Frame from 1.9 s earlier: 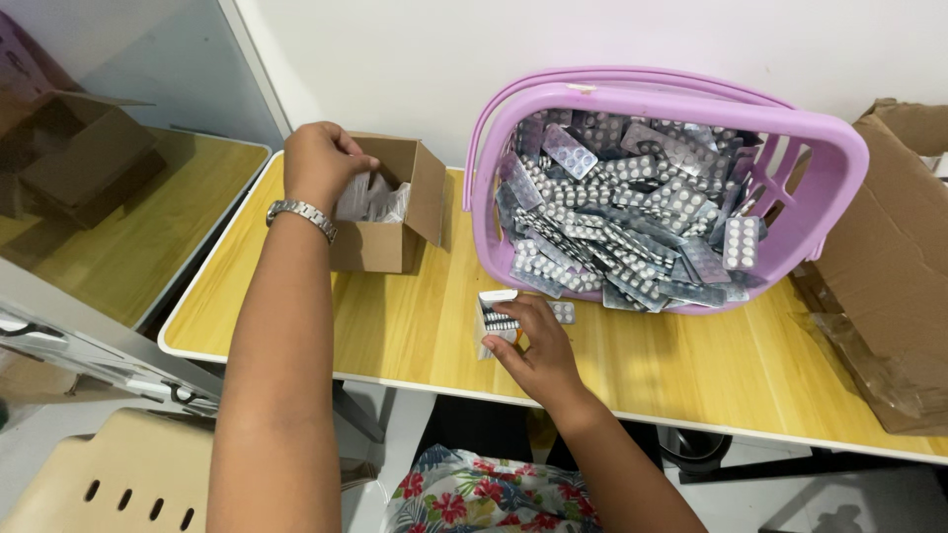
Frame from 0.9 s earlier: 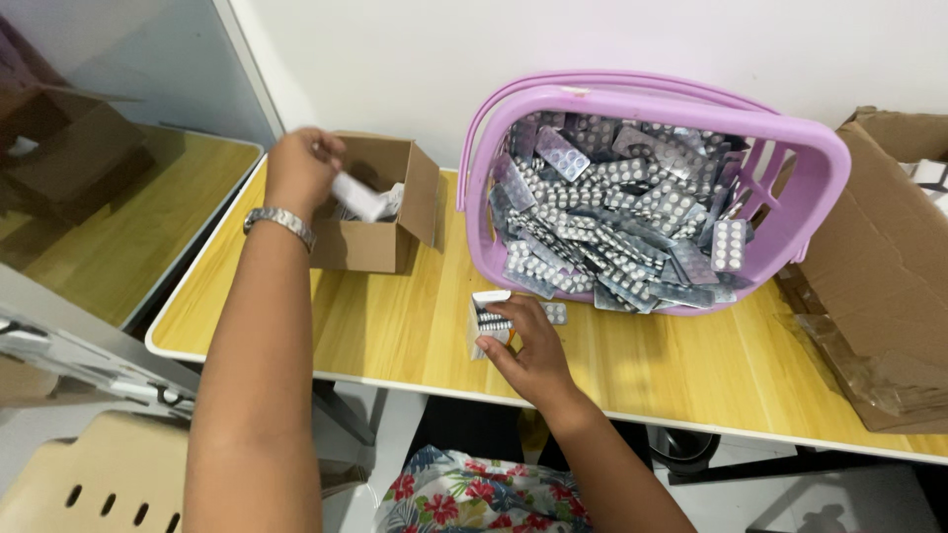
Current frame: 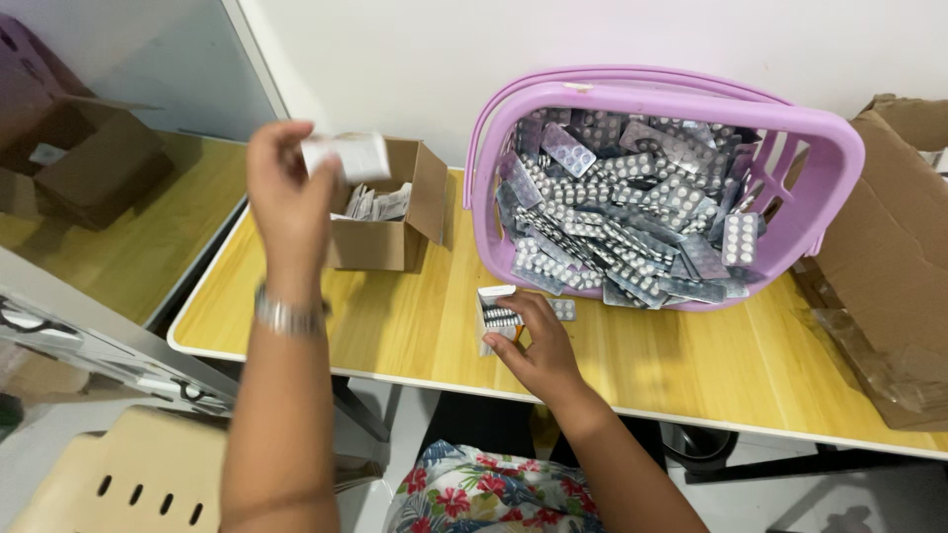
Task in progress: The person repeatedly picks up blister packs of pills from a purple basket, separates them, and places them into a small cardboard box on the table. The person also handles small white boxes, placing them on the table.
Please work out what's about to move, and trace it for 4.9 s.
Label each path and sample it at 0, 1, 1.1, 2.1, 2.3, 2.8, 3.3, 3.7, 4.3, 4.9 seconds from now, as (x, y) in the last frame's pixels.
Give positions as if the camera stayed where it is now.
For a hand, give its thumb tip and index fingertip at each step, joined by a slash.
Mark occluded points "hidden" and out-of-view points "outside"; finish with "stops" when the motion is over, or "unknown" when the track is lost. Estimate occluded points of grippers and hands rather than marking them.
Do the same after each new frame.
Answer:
small white and orange medicine box: (499, 318) (506, 332) (507, 333) (500, 324) (499, 324) (489, 325) (484, 335) (485, 338) (454, 326) (200, 273)
folded white paper leaflet: (347, 157) (518, 331) (519, 330) hidden hidden hidden hidden hidden hidden hidden
left hand: (333, 164)/(310, 137) (502, 343)/(543, 301) (498, 338)/(538, 299) (488, 314)/(485, 308) (490, 318)/(479, 307) (478, 340)/(479, 322) (472, 338)/(471, 312) (479, 343)/(462, 317) (450, 349)/(445, 338) (212, 277)/(181, 265)
right hand: (486, 337)/(500, 303) (484, 346)/(516, 303) (484, 347)/(517, 302) (480, 348)/(515, 301) (482, 348)/(515, 299) (503, 344)/(513, 316) (503, 335)/(493, 312) (494, 335)/(487, 323) (480, 355)/(496, 320) (483, 347)/(483, 339)

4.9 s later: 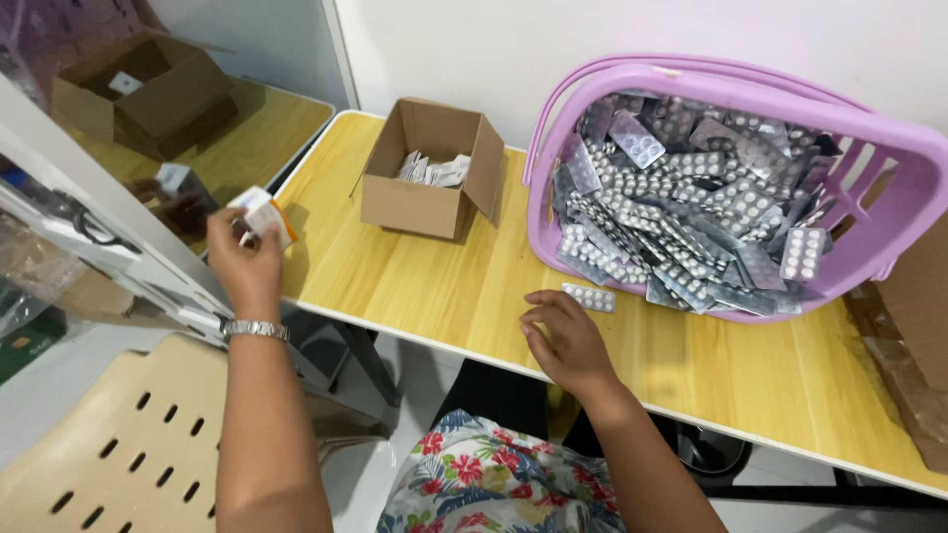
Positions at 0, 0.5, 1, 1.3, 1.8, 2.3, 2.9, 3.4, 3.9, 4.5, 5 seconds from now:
silver blister pack: (588, 298) (588, 298) (588, 298) (616, 312) hidden hidden hidden hidden hidden hidden hidden
stack of silver blister packs: hidden hidden hidden hidden (613, 290) (543, 285) (557, 293) (575, 298) (574, 295) (564, 288) (570, 313)
silver blister pack: hidden hidden hidden hidden hidden (581, 319) (602, 305) (607, 294) (601, 320) (585, 301) (586, 322)
left hand: (271, 225)/(245, 210) (261, 228)/(272, 206) (530, 257)/(528, 250) (621, 328)/(621, 308) (622, 292)/(623, 251) (523, 248)/(565, 252) (561, 272)/(578, 263) (577, 288)/(598, 265) (575, 287)/(583, 266) (559, 285)/(566, 273) (569, 309)/(576, 301)
right hand: (527, 327)/(528, 319) (528, 329)/(528, 322) (607, 287)/(612, 289) (677, 254)/(693, 237) (633, 290)/(640, 270) (584, 343)/(590, 304) (611, 310)/(617, 286) (623, 297)/(621, 283) (602, 313)/(618, 283) (593, 300)/(605, 283) (591, 317)/(598, 291)

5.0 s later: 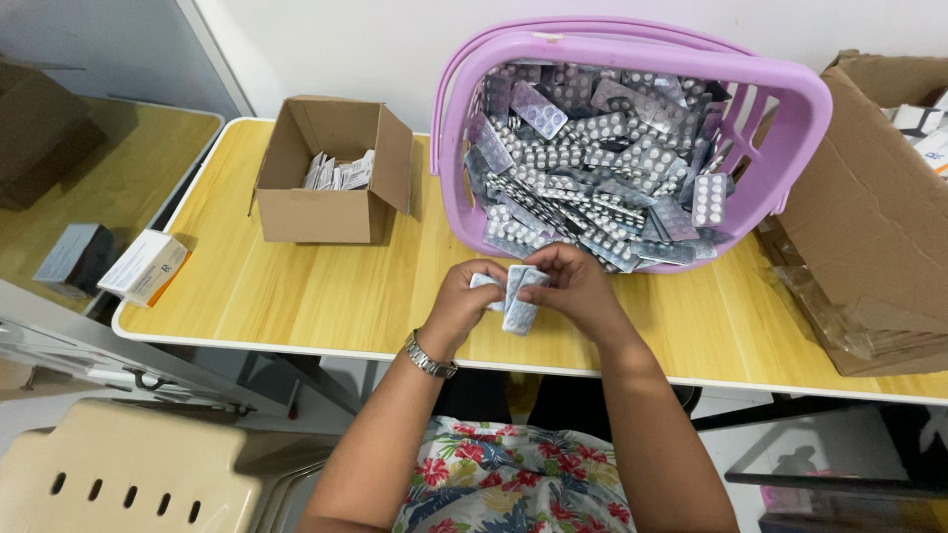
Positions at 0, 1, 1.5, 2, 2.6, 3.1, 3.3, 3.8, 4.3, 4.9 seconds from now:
stack of silver blister packs: (504, 293) (485, 275) (476, 266) (471, 271) (481, 261) (497, 268) (485, 266) (482, 270) (481, 270) (501, 277)
silver blister pack: hidden hidden hidden hidden hidden hidden hidden (529, 221) (517, 240) (549, 342)
left hand: (502, 289)/(508, 280) (471, 246)/(497, 240) (475, 251)/(487, 225) (469, 250)/(482, 226) (497, 259)/(503, 241) (516, 291)/(511, 246) (513, 289)/(499, 243) (498, 288)/(489, 238) (490, 290)/(490, 234) (528, 300)/(519, 259)
right hand: (525, 293)/(527, 267) (532, 262)/(525, 247) (521, 266)/(529, 276) (513, 277)/(508, 277) (538, 258)/(540, 243) (545, 251)/(540, 245) (533, 270)/(537, 239) (552, 248)/(552, 231) (530, 264)/(531, 236) (528, 271)/(521, 270)

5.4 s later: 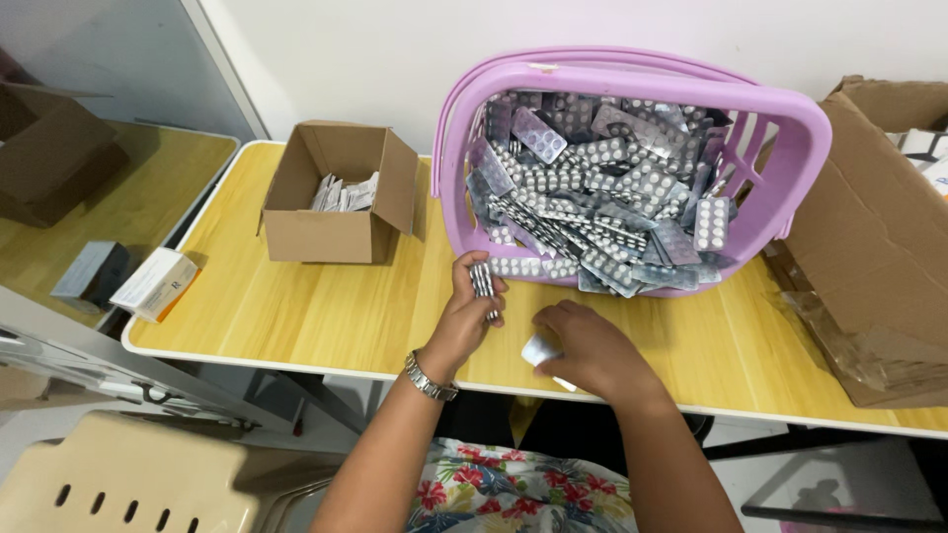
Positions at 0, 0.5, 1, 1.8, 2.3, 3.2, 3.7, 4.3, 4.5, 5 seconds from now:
stack of silver blister packs: (483, 287) (480, 287) (470, 283) (467, 282) (474, 284) (477, 292) (475, 290) (471, 288) (468, 288) (457, 284)
silver blister pack: (544, 358) (488, 271) hidden hidden hidden hidden hidden hidden hidden hidden
silver blister pack: hidden hidden hidden hidden hidden (533, 281) (482, 290) hidden hidden hidden
left hand: (494, 303)/(486, 257) (482, 292)/(484, 252) (477, 285)/(472, 247) (477, 279)/(475, 247) (484, 282)/(469, 246) (483, 283)/(484, 257) (476, 282)/(469, 251) (479, 277)/(468, 252) (479, 277)/(471, 254) (464, 268)/(455, 245)
right hand: (545, 371)/(541, 324) (497, 287)/(511, 274) (511, 282)/(509, 260) (521, 261)/(521, 244) (525, 264)/(524, 250) (556, 259)/(555, 241) (519, 254)/(504, 238) (513, 236)/(511, 235) (505, 233)/(503, 229) (490, 238)/(495, 238)

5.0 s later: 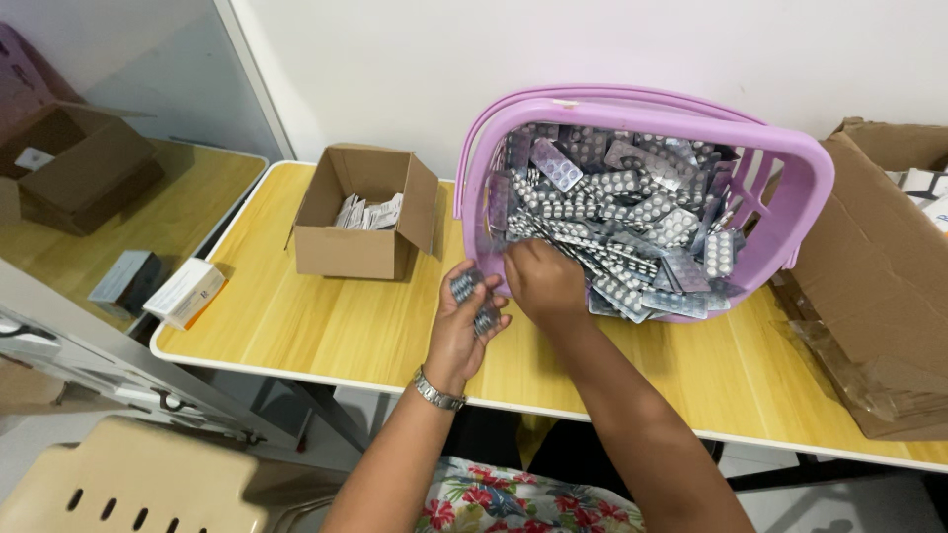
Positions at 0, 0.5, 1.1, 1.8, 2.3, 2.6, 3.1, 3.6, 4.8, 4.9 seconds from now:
stack of silver blister packs: (474, 301) (473, 297) (465, 293) (468, 298) (472, 298) (496, 310) (487, 304) (498, 311) (487, 303) (488, 303)
silver blister pack: (499, 246) (496, 270) hidden hidden hidden hidden hidden hidden hidden hidden
silver blister pack: hidden hidden hidden (513, 233) (506, 253) (523, 303) hidden hidden hidden hidden
left hand: (481, 285)/(473, 263) (484, 288)/(472, 262) (472, 279)/(451, 254) (480, 287)/(464, 263) (479, 293)/(466, 261) (501, 302)/(503, 275) (503, 301)/(485, 263) (515, 313)/(507, 279) (496, 297)/(493, 271) (495, 298)/(492, 272)
right hand: (508, 256)/(513, 256) (496, 294)/(496, 287) (492, 306)/(486, 289) (517, 263)/(516, 250) (522, 271)/(522, 254) (534, 276)/(523, 258) (532, 266)/(535, 261) (580, 243)/(585, 236) (530, 277)/(520, 276) (520, 288)/(509, 292)

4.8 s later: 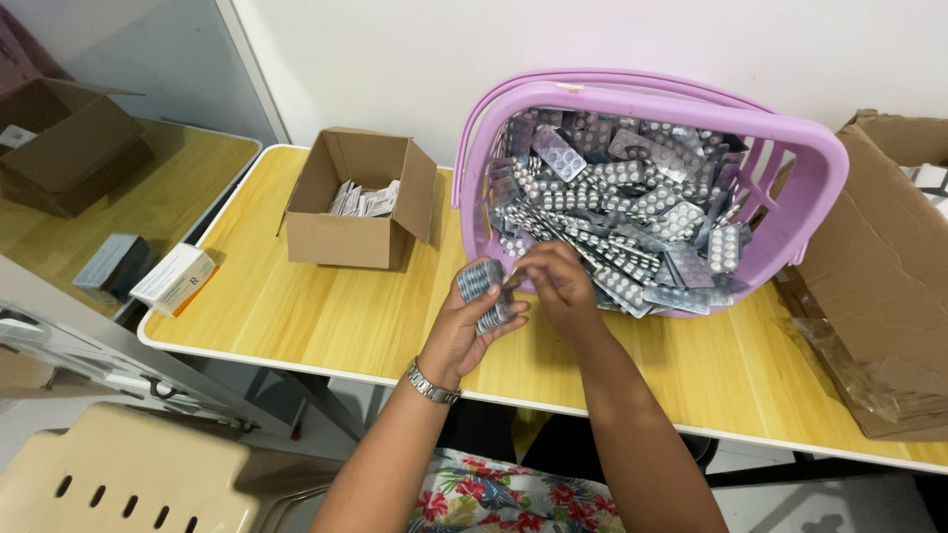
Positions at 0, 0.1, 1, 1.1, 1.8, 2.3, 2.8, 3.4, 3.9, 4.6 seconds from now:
small open cardboard box: (358, 203) (358, 203) (358, 203) (358, 203) (358, 203) (358, 203) (358, 203) (358, 203) (336, 196) (355, 200)
stack of silver blister packs: (484, 295) (485, 294) (493, 302) (493, 304) (491, 309) (489, 291) (516, 294) (493, 304) (426, 284) (414, 260)
left hand: (494, 289)/(491, 262) (493, 290)/(490, 263) (505, 297)/(485, 267) (504, 301)/(493, 268) (501, 292)/(495, 273) (515, 309)/(513, 286) (526, 318)/(490, 267) (396, 245)/(371, 196) (391, 279)/(393, 259) (369, 211)/(364, 200)
right hand: (529, 269)/(518, 268) (518, 280)/(507, 284) (487, 365)/(488, 252) (480, 357)/(488, 249) (480, 361)/(493, 247) (492, 355)/(510, 237) (491, 317)/(490, 281) (470, 323)/(469, 299) (430, 291)/(393, 246) (411, 268)/(397, 242)

